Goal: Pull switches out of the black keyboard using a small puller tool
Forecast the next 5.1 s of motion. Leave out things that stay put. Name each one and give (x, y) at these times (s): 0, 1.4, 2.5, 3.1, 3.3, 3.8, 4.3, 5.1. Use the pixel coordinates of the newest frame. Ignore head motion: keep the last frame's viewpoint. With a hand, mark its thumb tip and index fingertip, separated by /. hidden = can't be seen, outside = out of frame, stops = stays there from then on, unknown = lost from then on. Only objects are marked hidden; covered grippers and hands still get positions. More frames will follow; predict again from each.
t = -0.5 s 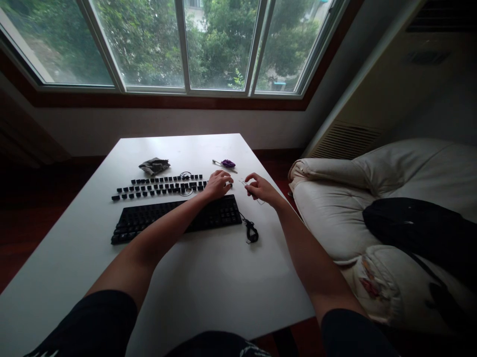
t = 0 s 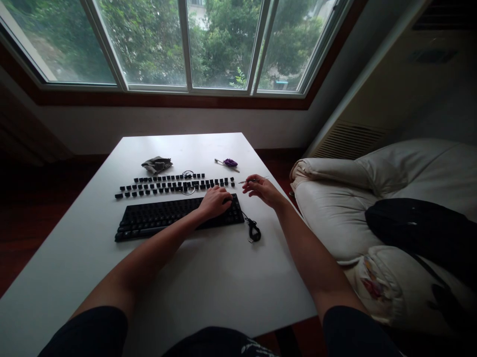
small wire keycap puller: (246, 183) (247, 194) (240, 203) (239, 204) (241, 201) (243, 195) (271, 192) (267, 207)
long black keycap: hidden hidden hidden hidden (237, 204) (238, 203) (271, 217) (260, 205)
left hand: (231, 202)/(232, 201) (233, 213)/(235, 209) (233, 213)/(234, 209) (233, 213)/(234, 210) (233, 213)/(233, 211) (233, 214)/(234, 210) (233, 214)/(234, 210) (230, 217)/(234, 210)
right hand: (249, 182)/(248, 181) (243, 197)/(240, 197) (235, 203)/(233, 204) (234, 206)/(233, 206) (236, 206)/(234, 207) (240, 198)/(239, 201) (267, 188)/(265, 194) (258, 211)/(258, 200)

